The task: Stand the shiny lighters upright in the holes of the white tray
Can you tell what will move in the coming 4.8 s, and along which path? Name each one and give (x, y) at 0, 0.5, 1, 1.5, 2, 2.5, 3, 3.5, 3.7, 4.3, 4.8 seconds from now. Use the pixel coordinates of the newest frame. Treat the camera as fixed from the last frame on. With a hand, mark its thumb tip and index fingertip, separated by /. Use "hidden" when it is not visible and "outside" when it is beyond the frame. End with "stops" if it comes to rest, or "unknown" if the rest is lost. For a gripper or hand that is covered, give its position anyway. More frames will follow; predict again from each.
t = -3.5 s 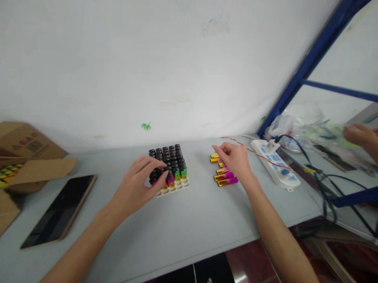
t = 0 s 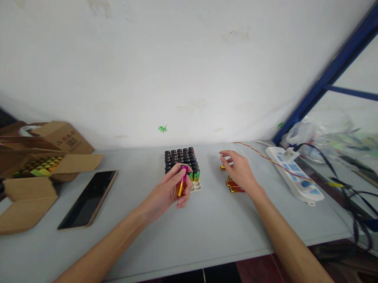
shiny pink-gold lighter: (182, 183) (183, 177) (182, 182) (187, 181) (191, 181) stops
shiny pink-gold lighter: (225, 167) (225, 167) (225, 167) (225, 167) (225, 167) (230, 165) (210, 176) (196, 186) (192, 189) (188, 188) (187, 188)
left hand: (186, 168)/(192, 175) (187, 173)/(187, 166) (193, 182)/(196, 177) (191, 180)/(195, 173) (186, 180)/(192, 173) (185, 179)/(191, 175) (194, 188)/(195, 179) (203, 189)/(198, 188) (201, 187)/(192, 189) (192, 177)/(190, 194) (190, 172)/(191, 192)
right hand: (222, 158)/(219, 154) (219, 159)/(224, 169) (222, 160)/(216, 154) (228, 154)/(224, 154) (237, 156)/(232, 155) (231, 167)/(233, 166) (215, 170)/(213, 170) (215, 162)/(208, 160) (220, 154)/(214, 157) (215, 159)/(211, 162) (215, 160)/(211, 164)

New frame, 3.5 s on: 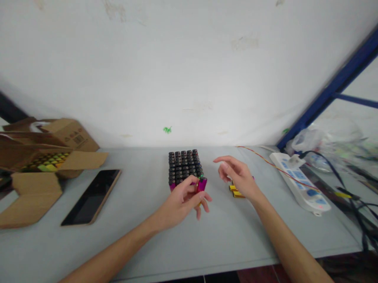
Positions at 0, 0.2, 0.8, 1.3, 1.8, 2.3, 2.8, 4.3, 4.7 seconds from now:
shiny pink-gold lighter: (200, 189) (196, 192) (191, 191) (190, 191) (192, 179) (195, 183) (197, 182) (200, 182) (200, 182)
left hand: (208, 192)/(202, 191) (206, 191)/(196, 192) (197, 179)/(194, 196) (194, 174)/(195, 195) (196, 175)/(201, 173) (202, 183)/(206, 178) (203, 180)/(206, 176) (187, 188)/(189, 159) (182, 190)/(184, 160)
right hand: (221, 165)/(213, 163) (226, 158)/(219, 160) (220, 163)/(215, 165) (220, 163)/(215, 167) (221, 163)/(217, 167) (222, 163)/(220, 166) (223, 163)/(221, 167) (250, 161)/(246, 164) (244, 179)/(241, 174)

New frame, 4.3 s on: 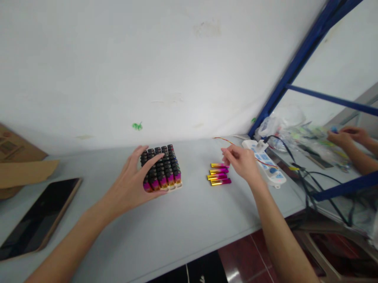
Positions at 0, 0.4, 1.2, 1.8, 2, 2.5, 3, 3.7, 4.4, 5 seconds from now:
shiny pink-gold lighter: (219, 166) (219, 165) (204, 157) (166, 181) (165, 185) (158, 188) (158, 188) (142, 179) (140, 176) (138, 178)
left hand: (164, 187)/(162, 156) (159, 189)/(158, 157) (155, 187)/(148, 148) (175, 185)/(176, 184) (176, 189)/(173, 184) (164, 174)/(161, 195) (161, 172)/(162, 192) (151, 163)/(144, 187) (146, 160)/(153, 174) (146, 168)/(141, 182)
right hand: (222, 151)/(219, 154) (220, 169)/(217, 164) (202, 156)/(199, 156) (170, 171)/(168, 173) (182, 157)/(172, 160) (193, 148)/(185, 152) (192, 150)/(185, 153) (187, 155)/(184, 159) (186, 157)/(184, 163) (185, 158)/(184, 164)

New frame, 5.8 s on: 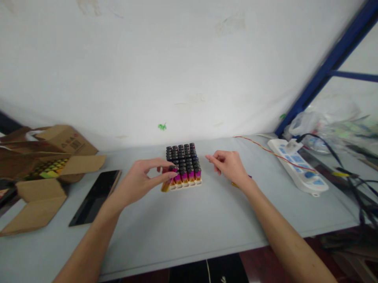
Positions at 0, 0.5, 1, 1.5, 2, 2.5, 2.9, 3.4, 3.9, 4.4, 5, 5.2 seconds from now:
shiny pink-gold lighter: (238, 174) (238, 174) (238, 174) (238, 174) (239, 173) (234, 165) (190, 183) (187, 191) (185, 187) (186, 185) (180, 183) (177, 180)
left hand: (175, 174)/(175, 171) (173, 183)/(173, 181) (173, 184)/(174, 180) (177, 179)/(163, 180) (189, 186)/(179, 194) (194, 183)/(190, 192) (201, 187)/(203, 185) (196, 177)/(198, 189) (190, 175)/(187, 191) (190, 171)/(190, 190) (186, 179)/(190, 178) (180, 177)/(182, 173)
right hand: (206, 156)/(212, 167) (213, 157)/(206, 148) (212, 155)/(207, 151) (241, 156)/(243, 168) (246, 175)/(242, 173) (240, 169)/(240, 166) (198, 171)/(198, 168) (221, 145)/(218, 148) (221, 147)/(224, 158) (220, 148)/(224, 159) (221, 150)/(216, 139) (221, 151)/(216, 137)

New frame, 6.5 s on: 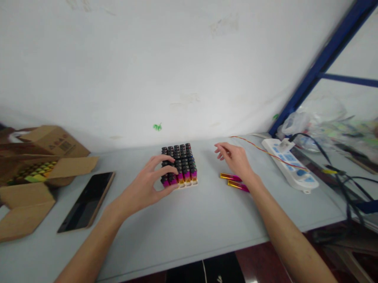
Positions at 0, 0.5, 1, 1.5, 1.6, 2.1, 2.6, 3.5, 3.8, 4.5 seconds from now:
shiny pink-gold lighter: (230, 178) (230, 178) (230, 172) (196, 187) (193, 185) (183, 191) (182, 187) (182, 185) (177, 183) (180, 180)
left hand: (176, 181)/(178, 176) (174, 182)/(164, 198) (189, 191)/(177, 206) (202, 194)/(202, 196) (200, 192)/(200, 195) (192, 181)/(192, 189) (186, 175)/(183, 196) (186, 173)/(184, 192) (179, 171)/(182, 176) (186, 179)/(184, 176)
right hand: (218, 147)/(214, 147) (234, 165)/(227, 163) (231, 173)/(234, 173) (201, 187)/(198, 181) (200, 179)/(194, 171) (213, 144)/(210, 145) (215, 148)/(216, 157) (212, 156)/(207, 143) stops

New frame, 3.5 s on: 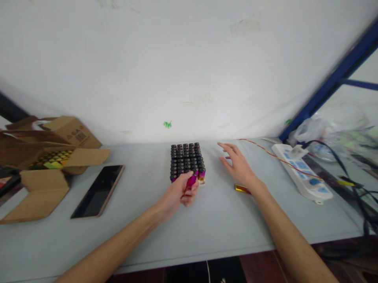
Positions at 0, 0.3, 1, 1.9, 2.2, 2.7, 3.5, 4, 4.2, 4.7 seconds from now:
shiny pink-gold lighter: (245, 190) (245, 190) (245, 190) (245, 190) (245, 190) (247, 189) (208, 194) (195, 189) (192, 188) (190, 186)
left hand: (195, 172)/(192, 190) (191, 169)/(192, 175) (196, 177)/(194, 174) (190, 178)/(193, 173) (189, 176)/(191, 168) (191, 185)/(188, 195) (212, 196)/(209, 200) (206, 185)/(202, 185) (198, 172)/(198, 190) (195, 176)/(192, 190)
right hand: (221, 157)/(217, 143) (222, 156)/(217, 145) (223, 156)/(219, 145) (225, 152)/(221, 152) (241, 149)/(241, 156) (252, 191)/(247, 183) (219, 181)/(210, 169) (224, 151)/(221, 149) (225, 152)/(222, 152) (223, 155)/(220, 157)

